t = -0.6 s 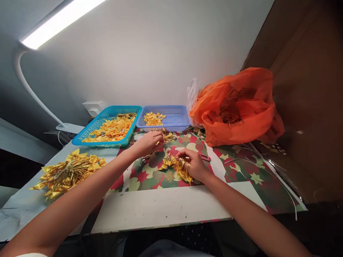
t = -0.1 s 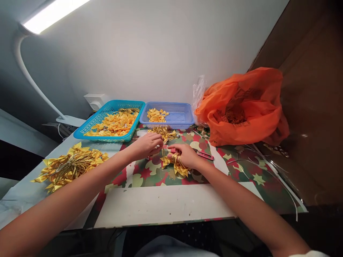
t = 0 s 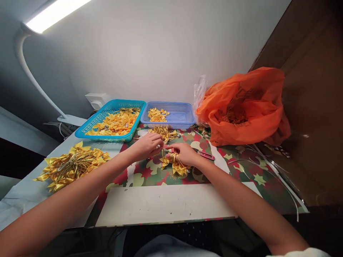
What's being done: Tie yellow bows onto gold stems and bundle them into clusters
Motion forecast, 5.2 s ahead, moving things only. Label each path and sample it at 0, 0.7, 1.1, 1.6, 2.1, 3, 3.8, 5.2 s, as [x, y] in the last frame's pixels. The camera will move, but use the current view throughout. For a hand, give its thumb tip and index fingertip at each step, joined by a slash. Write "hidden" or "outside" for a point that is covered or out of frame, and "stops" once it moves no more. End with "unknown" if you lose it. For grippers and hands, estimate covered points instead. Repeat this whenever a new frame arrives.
small cluster of yellow bows on gold stems: [175, 163] [175, 156] [177, 154] [178, 154] [180, 155] [178, 152] [178, 153] [176, 151]
left hand: [163, 146]/[161, 149] [164, 149]/[163, 151] [168, 149]/[166, 151] [170, 147]/[167, 150] stops
right hand: [165, 157]/[164, 150] [170, 148]/[171, 149] [178, 147]/[172, 149] [184, 149]/[174, 148] [180, 150]/[179, 145] [182, 159]/[183, 170] [179, 161]/[183, 171] [202, 147]/[199, 144]

